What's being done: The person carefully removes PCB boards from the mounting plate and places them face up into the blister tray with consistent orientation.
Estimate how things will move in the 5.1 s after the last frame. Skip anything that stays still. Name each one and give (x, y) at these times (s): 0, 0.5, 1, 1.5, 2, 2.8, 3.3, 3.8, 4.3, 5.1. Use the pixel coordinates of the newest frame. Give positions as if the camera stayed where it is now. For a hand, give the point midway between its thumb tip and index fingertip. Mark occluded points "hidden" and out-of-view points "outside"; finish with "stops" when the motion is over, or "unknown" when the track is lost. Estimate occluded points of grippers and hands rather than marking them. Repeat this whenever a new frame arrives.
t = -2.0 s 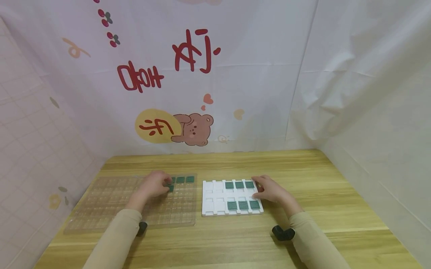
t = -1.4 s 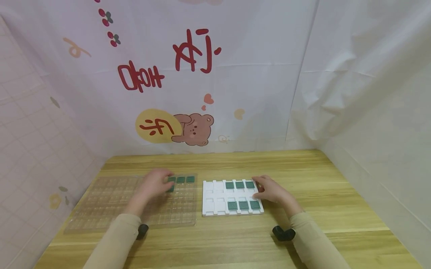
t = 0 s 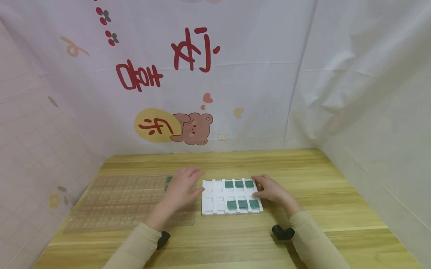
left hand: (204, 182) (218, 183) (225, 182) (230, 182) (231, 181) (231, 185) stops

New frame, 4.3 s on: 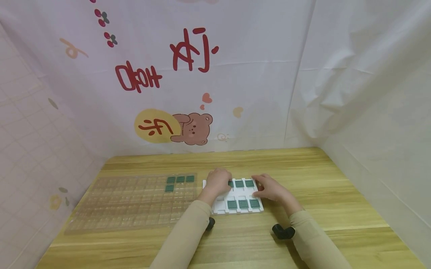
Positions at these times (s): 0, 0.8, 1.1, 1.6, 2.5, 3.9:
small green square PCB: (230, 184) (230, 183) (231, 183) (230, 183) (234, 181) (222, 178)
left hand: (231, 186) (230, 187) (230, 186) (231, 187) (237, 183) (224, 180)

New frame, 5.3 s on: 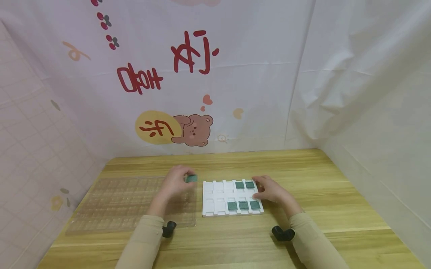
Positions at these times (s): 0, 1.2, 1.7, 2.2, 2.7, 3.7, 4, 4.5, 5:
small green square PCB: (192, 179) (181, 182) (180, 185) (180, 187) (180, 188) (181, 189) hidden hidden hidden
left hand: (195, 180) (181, 184) (179, 187) (179, 189) (179, 189) (183, 185) (186, 183) (195, 181) (203, 180)

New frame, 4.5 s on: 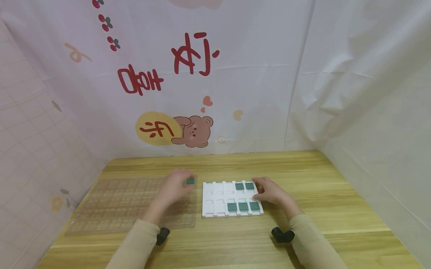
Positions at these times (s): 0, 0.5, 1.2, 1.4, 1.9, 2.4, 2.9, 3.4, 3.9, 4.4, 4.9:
left hand: (194, 182) (203, 181) (219, 184) (223, 186) (230, 191) (234, 200) (233, 205) (232, 209) (231, 210) stops

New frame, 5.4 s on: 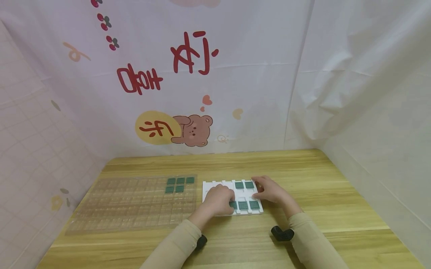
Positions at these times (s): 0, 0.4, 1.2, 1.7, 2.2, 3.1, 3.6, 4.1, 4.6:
small green square PCB: (232, 205) (232, 204) (231, 198) (227, 195) (219, 193) (197, 186) (190, 183) stops
left hand: (231, 209) (232, 208) (232, 201) (228, 197) (220, 195) (198, 189) (193, 185) (191, 184) (189, 187)

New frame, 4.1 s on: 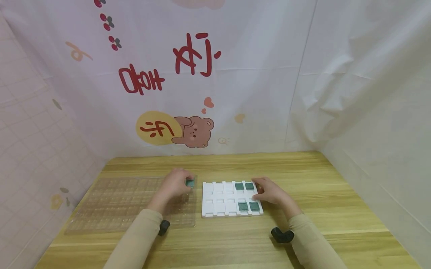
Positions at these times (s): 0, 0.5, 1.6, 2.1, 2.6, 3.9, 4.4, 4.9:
left hand: (191, 185) (189, 188) (189, 191) (189, 191) (189, 190) (202, 184) (208, 183) (217, 186)

